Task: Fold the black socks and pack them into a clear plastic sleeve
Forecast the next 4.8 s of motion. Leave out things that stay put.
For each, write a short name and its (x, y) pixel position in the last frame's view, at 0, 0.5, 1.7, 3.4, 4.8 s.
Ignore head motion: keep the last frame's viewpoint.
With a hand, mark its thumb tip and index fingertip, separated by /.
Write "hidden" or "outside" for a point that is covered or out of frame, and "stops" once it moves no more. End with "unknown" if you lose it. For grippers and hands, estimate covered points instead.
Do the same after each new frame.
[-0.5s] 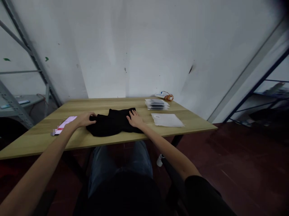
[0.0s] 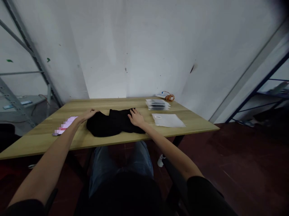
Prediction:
clear plastic sleeve: (158, 102) (158, 102) (152, 94) (123, 108) (122, 114)
right hand: (129, 115)/(131, 110) (131, 116)/(133, 112) (153, 93)/(151, 91) unknown

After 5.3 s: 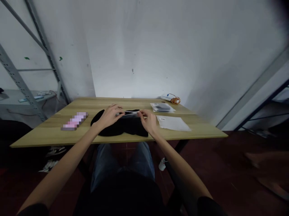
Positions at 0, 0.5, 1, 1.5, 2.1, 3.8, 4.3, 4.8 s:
black fabric garment: (128, 115) (127, 118) (130, 108) (116, 112) (116, 117) stops
clear plastic sleeve: (129, 114) (129, 118) (140, 114) (169, 114) (165, 116) (141, 112) (168, 121) (171, 123)
left hand: (124, 114)/(125, 114) (123, 122)/(127, 116) (125, 110)/(128, 105) (114, 111)/(113, 110) (121, 115)/(119, 108) (119, 115)/(119, 112) (79, 112)/(78, 111) (77, 111)/(77, 112)
right hand: (139, 112)/(137, 113) (134, 116)/(132, 117) (144, 115)/(141, 110) (183, 115)/(175, 114) (180, 113)/(175, 116) (152, 119)/(142, 109) (175, 125)/(168, 117) (165, 127)/(166, 120)

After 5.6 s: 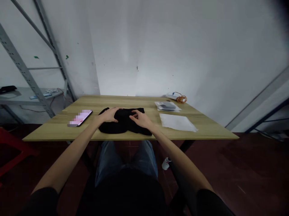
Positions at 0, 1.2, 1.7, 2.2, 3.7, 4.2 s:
left hand: (117, 121)/(123, 110) (108, 112)/(104, 108) (102, 109)/(101, 105) (114, 117)/(113, 114) (118, 101)/(117, 101) (119, 113)/(117, 110)
right hand: (130, 116)/(131, 112) (145, 115)/(144, 109) (145, 113)/(144, 109) (147, 117)/(146, 115) (145, 101)/(145, 100) (131, 113)/(137, 109)

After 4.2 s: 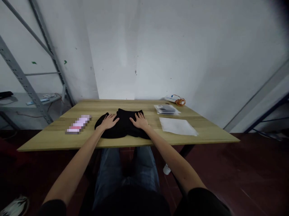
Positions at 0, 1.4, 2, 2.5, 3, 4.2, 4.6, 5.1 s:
black fabric garment: (125, 123) (126, 129) stops
black fabric garment: hidden (168, 112) (162, 99) (149, 106) (129, 118) (127, 119) (128, 117) (134, 111)
clear plastic sleeve: (167, 109) (168, 111) (161, 98) (125, 114) (128, 116) (126, 120) (127, 120) (133, 118)
left hand: (119, 118)/(117, 115) (125, 128)/(123, 118) (122, 118)/(121, 111) (124, 110)/(124, 106) (119, 108)/(119, 108) unknown
right hand: (130, 118)/(136, 113) (161, 114)/(160, 107) (164, 96)/(164, 92) (126, 109)/(122, 104) (125, 111)/(126, 111) (136, 117)/(135, 119) (137, 117)/(135, 118) (137, 118)/(138, 116)

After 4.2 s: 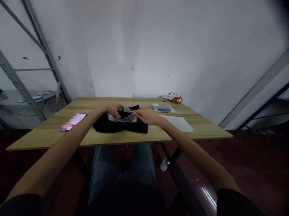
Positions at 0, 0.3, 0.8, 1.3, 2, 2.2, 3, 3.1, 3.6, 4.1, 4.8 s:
black fabric garment: (124, 115) (125, 114) (130, 107) (121, 107) hidden hidden hidden hidden hidden (112, 117) (113, 119)
clear plastic sleeve: (123, 116) (124, 116) (129, 114) (145, 99) (124, 113) (124, 113) (125, 115) (125, 115) (126, 115) (131, 117) (155, 112)
right hand: (133, 114)/(132, 115) (133, 113)/(132, 115) (134, 115)/(135, 113) (152, 104)/(151, 102) (137, 116)/(131, 108) (134, 119)/(130, 113) (131, 123)/(129, 119) (131, 123)/(129, 120) (133, 123)/(129, 120) (148, 119)/(142, 114) (167, 112)/(159, 105)

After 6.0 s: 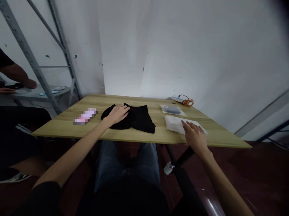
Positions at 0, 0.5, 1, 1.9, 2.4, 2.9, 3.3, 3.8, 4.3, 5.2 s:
black fabric garment: (124, 114) (131, 109) (131, 112) (134, 116) (128, 116) (129, 117) (131, 117) (130, 117) (131, 118) (128, 120)
left hand: (127, 112)/(130, 110) (135, 107)/(135, 106) (131, 104)/(129, 105) (128, 116)/(128, 114) (108, 107)/(103, 104) (110, 112)/(110, 106) (116, 113)/(117, 108) (113, 124)/(114, 123) (122, 117)/(123, 117) (126, 109)/(123, 105)
right hand: (184, 128)/(181, 122) (152, 119)/(150, 114) (138, 113)/(138, 111) (143, 114)/(146, 110) (145, 114)/(147, 111) (147, 116)/(148, 112) (149, 114)/(149, 112) (157, 131)/(149, 128) (148, 115)/(145, 114) (134, 112)/(138, 108)

